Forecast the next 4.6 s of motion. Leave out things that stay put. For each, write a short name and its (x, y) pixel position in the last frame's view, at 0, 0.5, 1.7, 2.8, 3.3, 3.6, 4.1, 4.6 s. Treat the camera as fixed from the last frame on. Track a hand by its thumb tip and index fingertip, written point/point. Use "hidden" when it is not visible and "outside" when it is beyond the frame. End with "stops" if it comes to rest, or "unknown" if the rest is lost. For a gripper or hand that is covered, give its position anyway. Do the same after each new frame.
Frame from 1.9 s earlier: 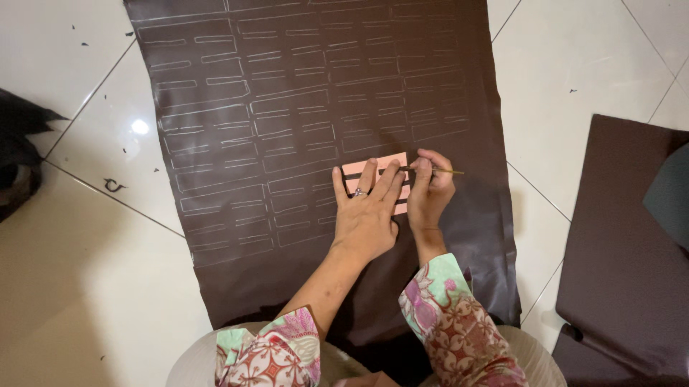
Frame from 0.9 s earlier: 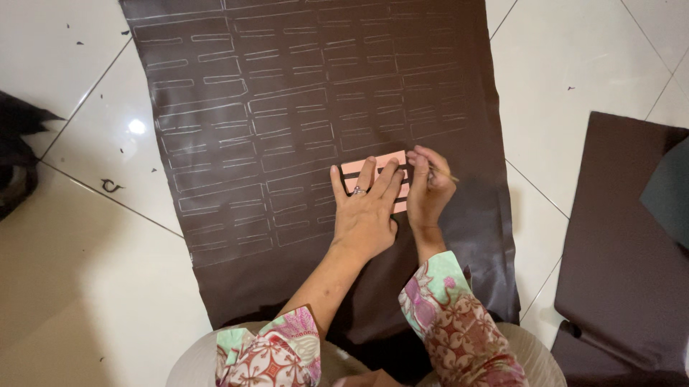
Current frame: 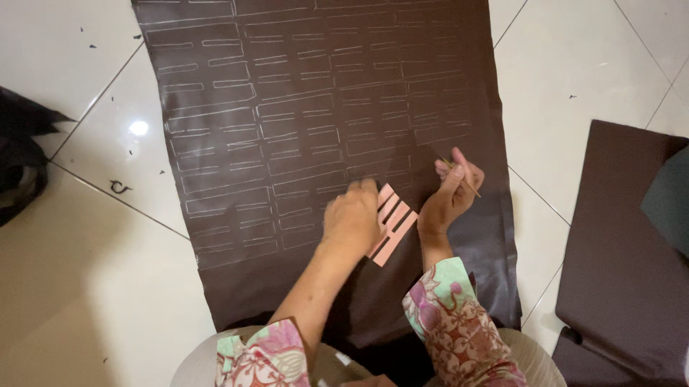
pink slotted stencil card: (389, 224) (376, 297) stops
left hand: (373, 220)/(370, 197) (372, 272)/(381, 266) (383, 272)/(388, 261) stops
right hand: (464, 165)/(454, 148) (449, 162)/(451, 149) (455, 162)/(452, 152) stops

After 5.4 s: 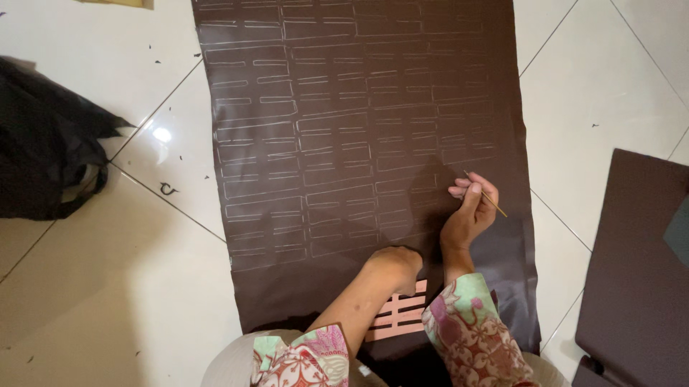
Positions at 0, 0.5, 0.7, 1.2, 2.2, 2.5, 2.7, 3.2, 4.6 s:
pink slotted stencil card: (396, 311) (396, 311) (395, 310) (433, 244) (462, 197) (461, 197) (460, 196) (458, 197) (465, 197)
thin gold marking pen: (486, 195) (482, 194) (484, 194) (468, 230) (494, 197) (492, 198) (494, 197) (487, 191) (500, 221)
left hand: (401, 288)/(405, 278) (401, 289)/(406, 276) (399, 287)/(406, 277) (424, 229)/(440, 213) (421, 265)/(441, 219) (420, 265)/(439, 220) (421, 266)/(439, 220) (417, 266)/(439, 222) (418, 240)/(435, 194)
right hand: (477, 185)/(473, 175) (471, 184)/(472, 174) (473, 185)/(473, 176) (450, 235)/(456, 216) (484, 189)/(489, 184) (482, 189)/(487, 185) (483, 189)/(487, 186) (482, 193)/(481, 172) (485, 210)/(491, 211)

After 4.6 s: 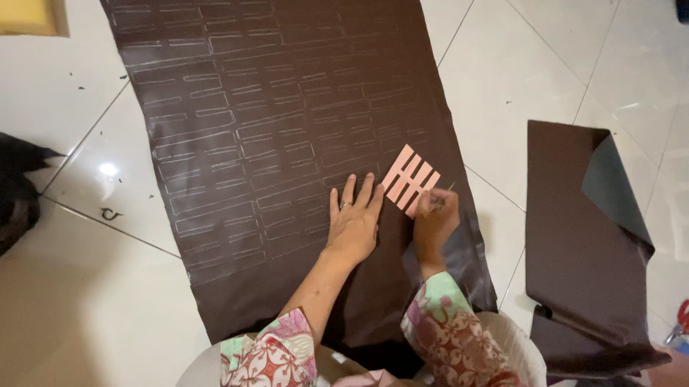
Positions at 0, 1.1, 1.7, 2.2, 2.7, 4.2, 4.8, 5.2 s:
thin gold marking pen: (442, 198) (422, 191) (421, 189) (420, 190) (420, 189) (419, 189) (417, 189) (419, 194)
left hand: (373, 225)/(381, 182) (366, 234)/(374, 192) (365, 234)/(374, 192) (364, 233)/(373, 192) (364, 234)/(374, 192) (363, 235)/(373, 193) (367, 230)/(374, 192) (423, 218)/(411, 172)
right hand: (428, 190)/(434, 191) (394, 204)/(415, 179) (395, 204)/(411, 178) (394, 204)/(411, 180) (393, 204)/(411, 178) (396, 204)/(410, 179) (392, 203)/(406, 179) (408, 211)/(413, 189)

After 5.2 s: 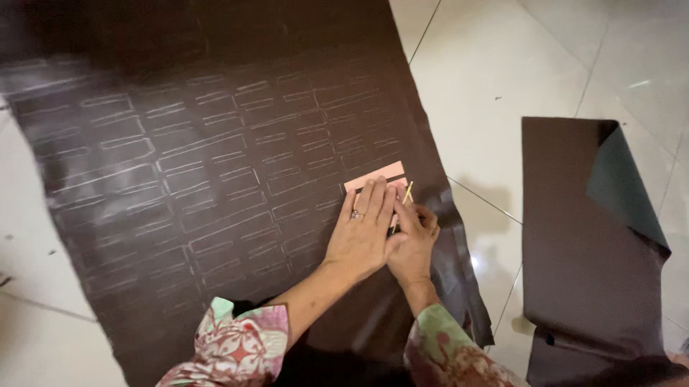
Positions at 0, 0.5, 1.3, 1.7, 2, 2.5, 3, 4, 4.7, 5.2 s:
pink slotted stencil card: (379, 197) (391, 206) stops
thin gold marking pen: (402, 206) (439, 203) (402, 195) (398, 210) (394, 210) (390, 209) (387, 207) (385, 205) (386, 202) (405, 195)
left hand: (404, 237)/(388, 186) (401, 252)/(391, 194) (391, 248)/(383, 207) (390, 255)/(384, 216) (389, 258)/(377, 223) (389, 257)/(378, 215) (389, 254)/(377, 216) (389, 256)/(377, 217) (389, 256)/(377, 216) (386, 250)/(376, 207)
right hand: (390, 226)/(394, 200) (409, 228)/(454, 174) (398, 190)/(389, 183) (391, 205)/(384, 192) (381, 201)/(372, 193) (377, 198)/(370, 191) (375, 198)/(366, 193) (372, 197)/(363, 193) (370, 193)/(364, 188) (392, 188)/(383, 181)

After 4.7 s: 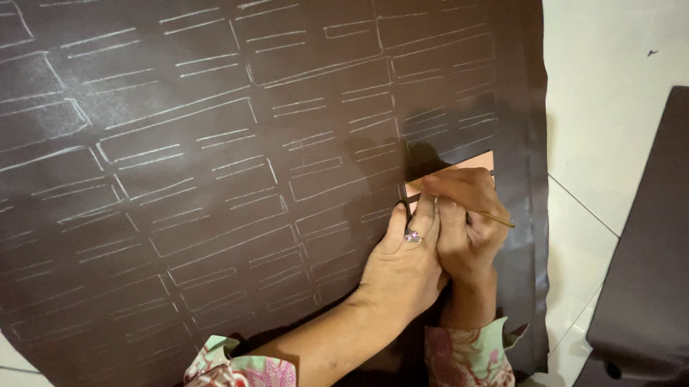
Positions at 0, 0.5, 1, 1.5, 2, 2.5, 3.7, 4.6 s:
thin gold marking pen: (465, 206) (490, 194) (516, 186) (534, 176) (544, 173) (558, 192) (480, 203) (481, 207)
left hand: (442, 261)/(433, 209) (442, 257)/(435, 199) (453, 259)/(460, 190) (450, 259)/(458, 189) (449, 259)/(458, 191) (450, 260)/(457, 194) (399, 199)/(411, 193) (407, 203)/(429, 194)
right hand: (441, 189)/(433, 180) (469, 179)/(457, 168) (498, 172)/(490, 156) (525, 160)/(522, 147) (538, 156)/(538, 142) (552, 176)/(551, 164) (470, 196)/(463, 185) (465, 194)/(457, 181)

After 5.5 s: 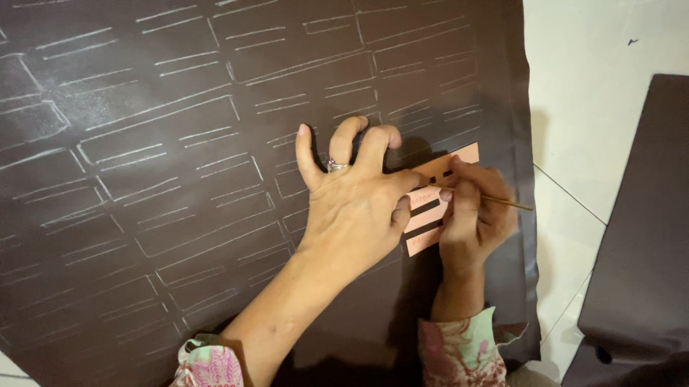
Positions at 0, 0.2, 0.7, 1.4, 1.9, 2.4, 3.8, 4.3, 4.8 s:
thin gold marking pen: (478, 196) (486, 194) (482, 194) (469, 195) (487, 193) (490, 191) (514, 187) (523, 187) (510, 187)
left hand: (405, 203)/(417, 191) (403, 203)/(418, 189) (402, 207)/(418, 187) (400, 208)/(416, 188) (400, 205)/(415, 191) (408, 200)/(424, 180) (410, 207)/(432, 176) (411, 207)/(431, 176) (415, 212)/(431, 178)
right hand: (465, 184)/(460, 166) (480, 178)/(476, 164) (481, 183)/(477, 170) (457, 181)/(448, 173) (481, 178)/(476, 162) (485, 176)/(476, 163) (509, 172)/(504, 159) (522, 172)/(520, 157) (509, 172)/(499, 162)

